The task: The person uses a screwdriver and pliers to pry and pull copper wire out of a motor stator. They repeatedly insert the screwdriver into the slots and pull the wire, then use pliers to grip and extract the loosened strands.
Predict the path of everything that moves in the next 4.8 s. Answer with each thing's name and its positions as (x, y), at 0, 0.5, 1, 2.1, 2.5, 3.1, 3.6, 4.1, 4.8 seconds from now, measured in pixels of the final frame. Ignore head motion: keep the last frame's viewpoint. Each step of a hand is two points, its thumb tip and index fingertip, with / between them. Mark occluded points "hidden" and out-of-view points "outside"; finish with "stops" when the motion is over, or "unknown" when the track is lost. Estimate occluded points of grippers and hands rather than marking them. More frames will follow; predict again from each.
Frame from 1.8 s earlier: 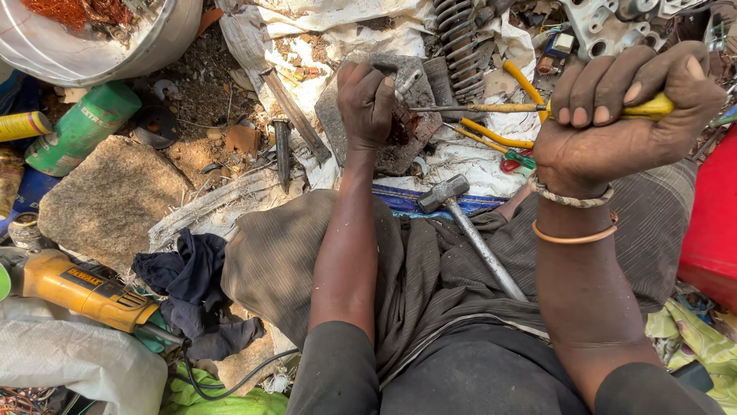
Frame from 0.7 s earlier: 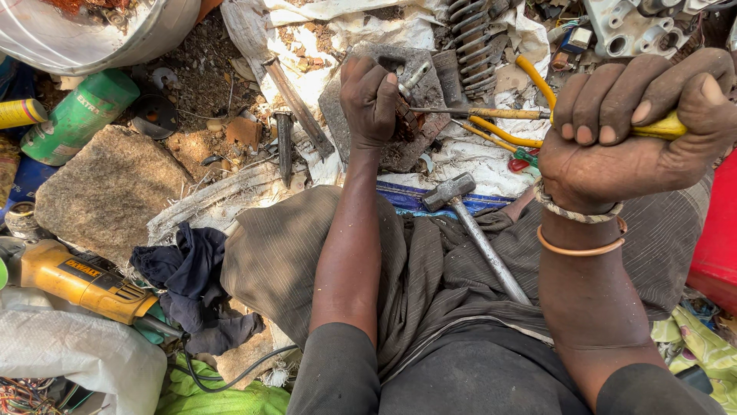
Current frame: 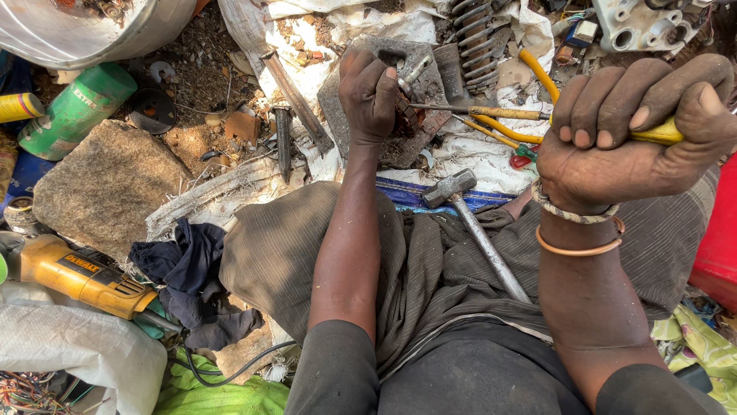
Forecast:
yellow-handled screwdriver: (547, 116) (454, 151) (526, 115) (526, 117) (542, 124) (442, 184) (503, 111) (595, 84) (572, 116)
copper-wound motor stator: (398, 111) (403, 110) (405, 105) (403, 107) (408, 99) (409, 100) (410, 103) (400, 96) (412, 106)
left hand: (389, 66)/(383, 91) (396, 62)/(392, 79) (395, 63)/(384, 84) (392, 73)/(382, 91) (394, 72)/(387, 91) (394, 71)/(386, 92) (394, 78)/(390, 96) (373, 60)/(370, 89) (409, 60)/(396, 88)
right hand: (698, 103)/(642, 122) (529, 244)/(484, 214) (643, 118)/(610, 137) (673, 112)/(605, 133) (677, 151)/(625, 162) (449, 288)/(456, 272) (638, 122)/(580, 139) outside/(693, 91) outside/(678, 120)

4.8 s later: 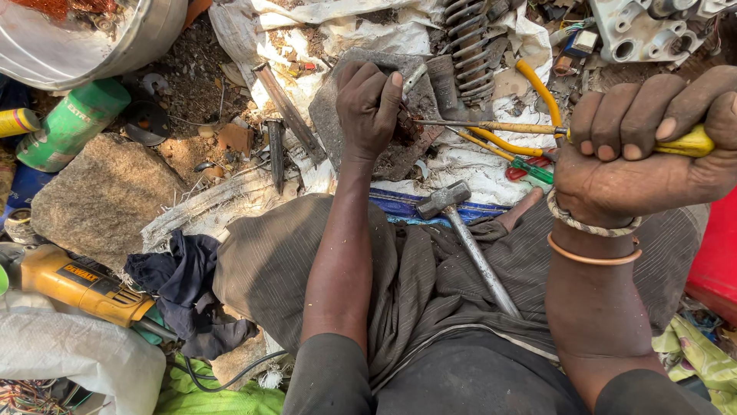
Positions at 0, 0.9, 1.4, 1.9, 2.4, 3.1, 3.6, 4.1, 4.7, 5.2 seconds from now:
yellow-handled screwdriver: (558, 131) (419, 219) (590, 142) (555, 113) (450, 162) (544, 44) (566, 107) (564, 95) (573, 85) (570, 88)
left hand: (399, 73)/(387, 100) (395, 76)/(391, 102) (386, 71)/(391, 83) (387, 74)/(382, 93) (380, 76)/(388, 84) (385, 86)/(381, 100) (380, 82)/(395, 97) (387, 84)/(398, 102) (394, 85)/(407, 105) (395, 87)/(411, 105)
right hand: outside/(661, 139) (394, 312)/(420, 301) outside/(698, 175) (728, 114)/(649, 136) (538, 217)/(514, 218) outside/(649, 6) outside/(668, 115) outside/(668, 88) outside/(680, 80) outside/(680, 73)

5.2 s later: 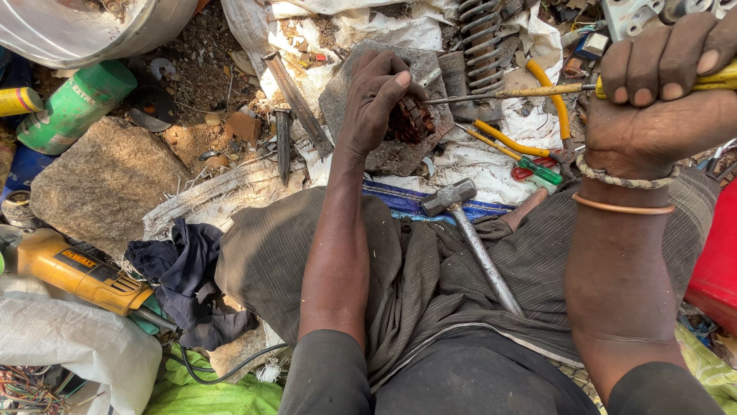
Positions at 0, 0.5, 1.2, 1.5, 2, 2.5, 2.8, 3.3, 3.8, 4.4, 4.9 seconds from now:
yellow-handled screwdriver: (582, 86) (582, 84) (402, 219) (442, 152) (577, 57) (572, 107) (538, 143) (483, 205) (481, 209) (436, 225) (506, 169)
copper-wound motor stator: (409, 115) (411, 117) (419, 119) (413, 108) (401, 111) (411, 111) (399, 111) (400, 119) (402, 120) (411, 130) (406, 115)
left hand: (404, 78)/(419, 98) (409, 81)/(421, 97) (408, 71)/(407, 101) (400, 66)/(402, 95) (375, 56)/(388, 55) (421, 79)/(412, 103) (428, 139)/(420, 131) (424, 155)/(428, 106) (432, 156)/(425, 137) (422, 160)/(432, 99) (434, 138)/(416, 113)
right hand: outside/(695, 75) outside/(689, 86) (360, 310)/(386, 296) (509, 219)/(480, 206) outside/(684, 28) outside/(681, 115) (657, 123)/(611, 141) (501, 244)/(506, 221) (510, 240)/(497, 226) (447, 256)/(442, 231) (533, 194)/(538, 175)

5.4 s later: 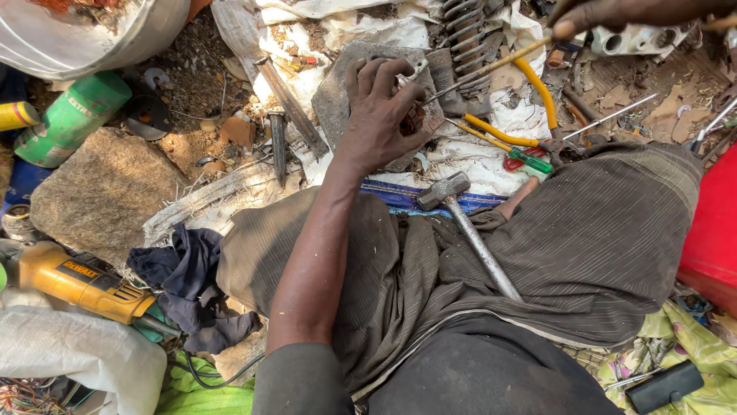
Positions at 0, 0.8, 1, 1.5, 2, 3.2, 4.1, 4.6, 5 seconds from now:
yellow-handled screwdriver: (527, 50) (414, 197) (482, 160) (488, 53) (541, 204) (435, 269) stops
copper-wound motor stator: (405, 107) (398, 96) (397, 98) (388, 98) (387, 105) (391, 175) (381, 133) (379, 134) (374, 127)
yellow-handled pliers: (530, 116) (530, 116) (530, 116) (530, 116) (530, 116) (535, 340) (456, 225) (466, 199) (455, 199)
left hand: (427, 137)/(416, 97) (429, 119)/(394, 70) (424, 113)/(392, 73) (419, 119)/(383, 73) (400, 122)/(377, 91) (421, 235)/(468, 224) (355, 127)/(333, 119) (364, 131)/(334, 114) (358, 125)/(331, 111)
right hand: (571, 74)/(567, 60) (396, 212)/(393, 206) (499, 187)/(509, 160) (552, 60)/(546, 37) (533, 213)/(537, 199) (521, 359)/(491, 293) (455, 233)/(444, 222) (453, 201)/(452, 179) (439, 196)/(438, 209)

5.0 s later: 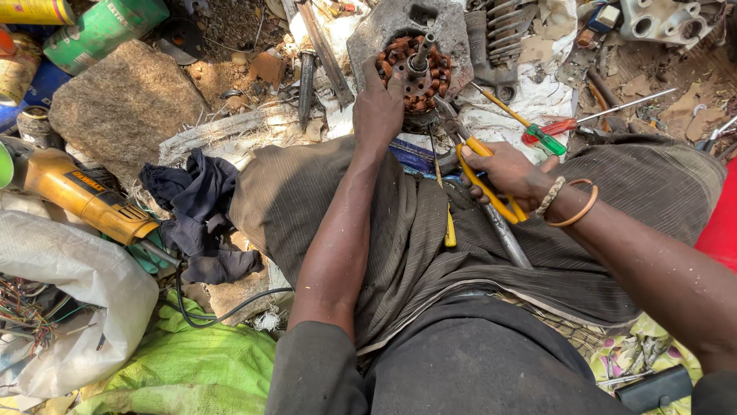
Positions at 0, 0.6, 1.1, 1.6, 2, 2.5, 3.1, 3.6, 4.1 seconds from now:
copper-wound motor stator: (413, 74) (415, 77) (419, 81) (427, 90) (417, 88) (416, 92) (418, 88) (387, 109) (387, 109)
yellow-handled pliers: (476, 161) (454, 176) (489, 123) (468, 203) (517, 131) (489, 135) (465, 170) (444, 234) (505, 229)
left hand: (397, 73)/(371, 58) (397, 76)/(371, 57) (404, 79)/(379, 61) (452, 111)/(441, 138) (391, 85)/(365, 89) (402, 90)/(372, 70) (399, 85)/(373, 63) (395, 140)/(394, 158) unknown
right hand: (463, 152)/(458, 169) (441, 167)/(436, 168) (508, 143)/(506, 125) (453, 204)/(453, 209) (510, 154)/(510, 119) (498, 151)/(484, 114) (468, 164)/(446, 177) (433, 242)/(420, 247) (499, 224)/(476, 210)

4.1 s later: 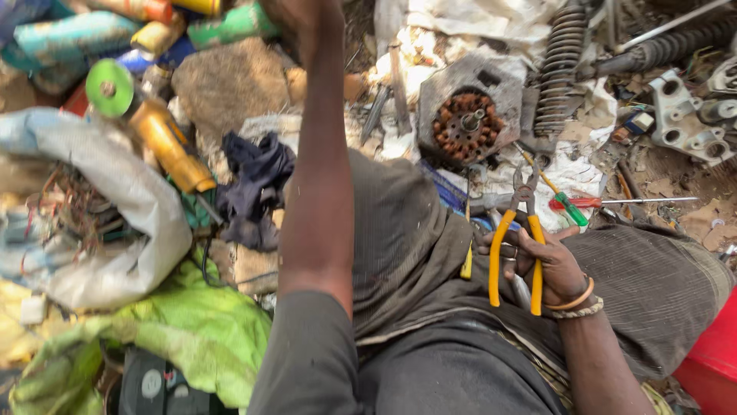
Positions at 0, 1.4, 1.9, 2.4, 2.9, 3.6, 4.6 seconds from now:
copper-wound motor stator: (466, 126) (459, 98) (460, 101) (461, 95) (460, 92) (474, 92) (470, 88)
yellow-handled pliers: (518, 233) (491, 194) (496, 193) (496, 184) (473, 189) (499, 183) (495, 184)
right hand: (516, 218)/(497, 206) (482, 187)/(479, 187) (484, 182)/(480, 186) (480, 172)/(477, 184) (476, 170)/(460, 167) (481, 193)/(489, 181) (481, 174)/(490, 172)

